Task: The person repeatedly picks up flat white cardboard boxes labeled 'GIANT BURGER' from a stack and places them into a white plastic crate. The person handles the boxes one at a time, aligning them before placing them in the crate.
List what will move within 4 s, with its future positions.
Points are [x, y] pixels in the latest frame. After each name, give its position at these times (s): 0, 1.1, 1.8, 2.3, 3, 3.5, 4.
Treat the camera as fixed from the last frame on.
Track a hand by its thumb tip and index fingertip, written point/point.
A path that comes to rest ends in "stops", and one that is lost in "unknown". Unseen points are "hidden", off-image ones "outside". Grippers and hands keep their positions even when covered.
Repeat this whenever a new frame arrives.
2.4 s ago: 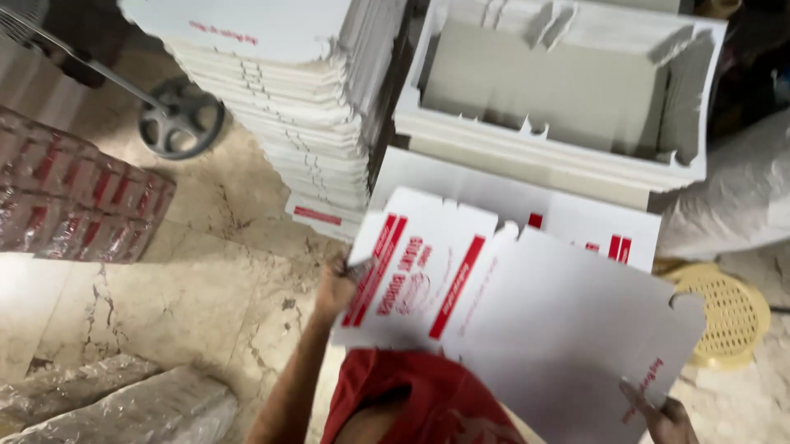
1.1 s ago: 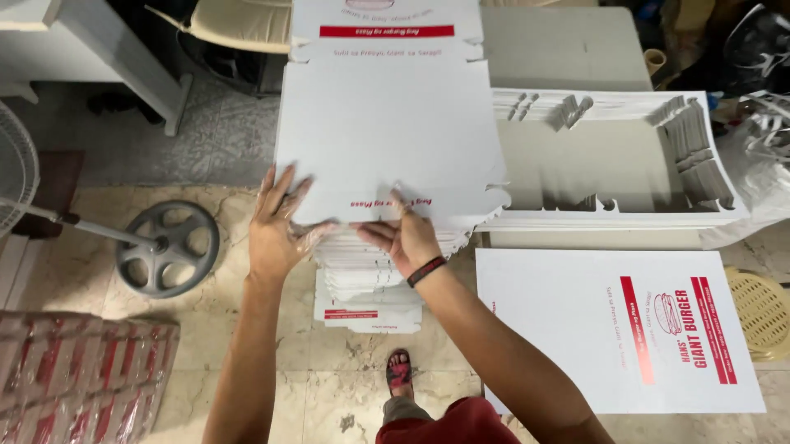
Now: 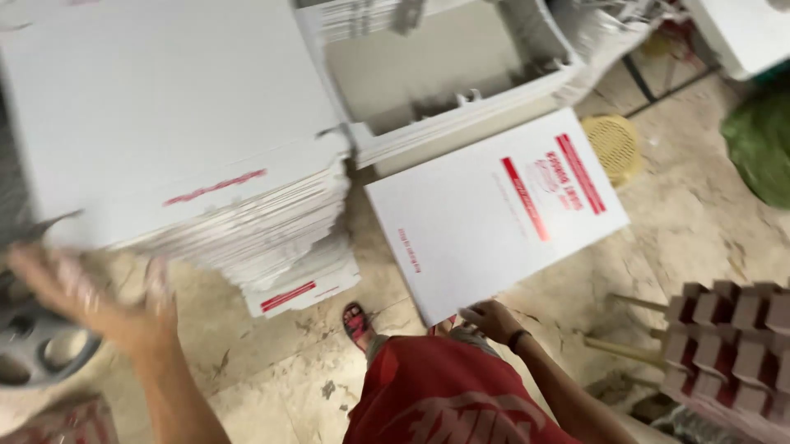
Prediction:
white Giant Burger cardboard sheet: [496, 216] [508, 202] [509, 202] [520, 194] [545, 185] [551, 186] [525, 203]
left hand: [167, 260]/[68, 247] [417, 299]/[404, 299] [420, 298]/[408, 303] [418, 296]/[401, 301] [519, 255]/[520, 254] [524, 253]/[522, 255] [431, 319]/[409, 316]
right hand: [460, 310]/[469, 325] [607, 209]/[603, 207] [608, 212]/[612, 209] [612, 209]/[614, 208] [643, 219]/[628, 240] [615, 202]/[603, 208] [613, 228]/[600, 227]

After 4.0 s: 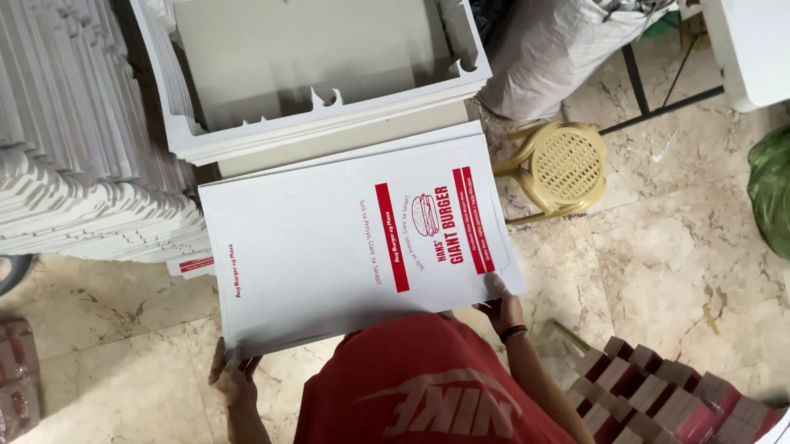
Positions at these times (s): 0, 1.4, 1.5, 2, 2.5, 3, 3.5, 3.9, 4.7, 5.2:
white Giant Burger cardboard sheet: [360, 244] [362, 233] [359, 235] [361, 239] [357, 241] [360, 238] [361, 228] [363, 243] [357, 236] [360, 246]
left hand: [242, 347]/[225, 337] [430, 178]/[418, 145] [424, 170]/[415, 146] [439, 214]/[453, 170] [437, 225]/[459, 176] [437, 218]/[449, 176] [437, 212]/[449, 180] [369, 180]/[366, 154] [370, 313]/[399, 286] [385, 302]/[415, 296]
right hand: [492, 280]/[486, 274] [511, 242]/[506, 250] [498, 208]/[500, 231] [485, 180]/[488, 201] [493, 168]/[487, 167] [462, 157]/[472, 150] [450, 151]/[457, 140] [559, 225]/[558, 235] [402, 307]/[404, 311] [407, 307]/[406, 310]

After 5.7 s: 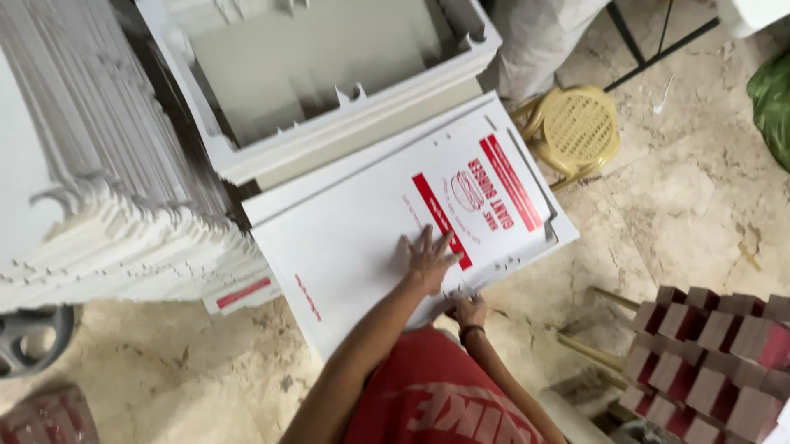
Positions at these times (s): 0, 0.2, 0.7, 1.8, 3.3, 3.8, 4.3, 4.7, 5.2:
left hand: [430, 283]/[460, 253] [448, 288]/[467, 246] [450, 289]/[469, 244] [426, 288]/[445, 256] [329, 341]/[355, 295] [335, 347]/[357, 293] [323, 340]/[355, 299] [319, 327]/[350, 274] [354, 274]/[358, 240]
right hand: [451, 288]/[460, 288] [462, 287]/[460, 298] [458, 282]/[461, 308] [450, 293]/[452, 305] [344, 357]/[345, 373] [341, 358]/[345, 373] [334, 374]/[327, 360] [305, 342]/[304, 360] [314, 371]/[331, 354]

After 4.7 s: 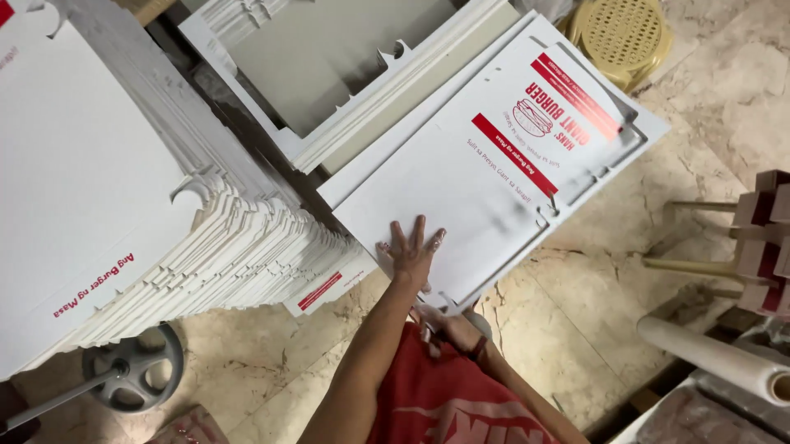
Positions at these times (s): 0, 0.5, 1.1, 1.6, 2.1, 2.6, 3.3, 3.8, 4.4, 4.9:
white Giant Burger cardboard sheet: [494, 173] [495, 179] [529, 205] [574, 210] [555, 119] [505, 194] [465, 187] [465, 175] [463, 181] [462, 183]
left hand: [425, 288]/[440, 230] [443, 230]/[437, 197] [448, 227]/[437, 232] [519, 177]/[518, 177] [363, 170]/[372, 152] [444, 302]/[437, 290] [410, 322]/[394, 317] [500, 194]/[470, 178] [609, 143]/[591, 106] [601, 126]/[586, 95]
right hand: [420, 301]/[423, 318] [437, 324]/[445, 310] [558, 317]/[554, 305] [588, 331]/[582, 329] [766, 213]/[776, 210] [546, 77]/[550, 68] [617, 149]/[637, 162] [614, 110]/[614, 120] [616, 132]/[634, 134] [610, 143]/[609, 144]

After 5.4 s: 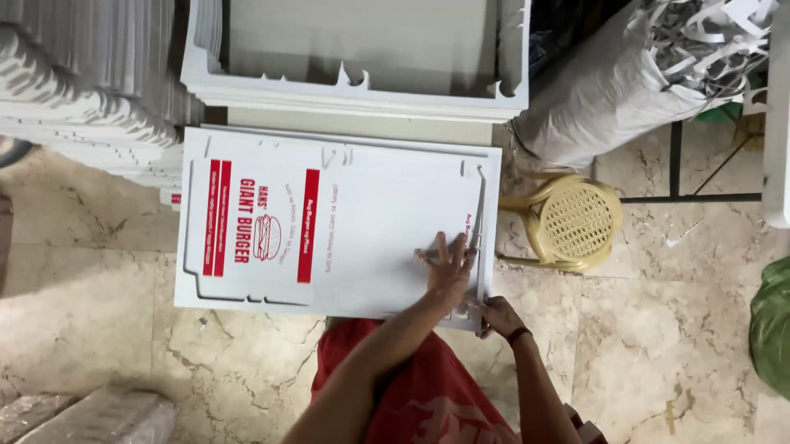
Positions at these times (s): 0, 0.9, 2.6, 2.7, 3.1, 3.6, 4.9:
white Giant Burger cardboard sheet: [336, 227] [358, 238] [369, 235] [372, 236] [363, 242] [359, 233] [365, 234]
left hand: [455, 287]/[472, 256] [346, 306]/[356, 283] [329, 308]/[351, 291] [328, 309]/[350, 292] [326, 313]/[349, 302] [336, 300]/[364, 279] [322, 291]/[356, 272]
right hand: [470, 305]/[475, 324] [396, 320]/[391, 306] unknown

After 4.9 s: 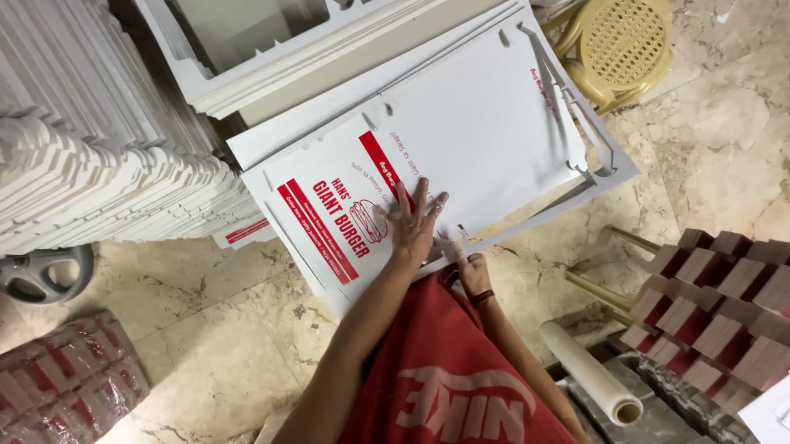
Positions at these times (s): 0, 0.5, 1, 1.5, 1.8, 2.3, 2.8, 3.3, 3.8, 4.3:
white Giant Burger cardboard sheet: [426, 163] [434, 165] [415, 179] [426, 180] [423, 180] [424, 170] stops
white cardboard offcut frame: [494, 242] [471, 248] [463, 252] [465, 254] [461, 257] [469, 256] [484, 268] [473, 239] [461, 190] outside
left hand: [423, 231]/[445, 197] [320, 279]/[281, 279] [331, 288]/[319, 293] [327, 287]/[318, 288] [325, 292]/[317, 298] [305, 293]/[289, 296] [250, 313]/[244, 315] [206, 270]/[199, 269] [161, 179]/[148, 175] outside/[75, 31]
right hand: [453, 251]/[455, 274] [558, 215]/[556, 220] [589, 157]/[592, 144] [589, 139]/[594, 144] [582, 141]/[585, 132] [614, 134]/[609, 108] [689, 96]/[702, 47] [717, 50]/outside outside unknown

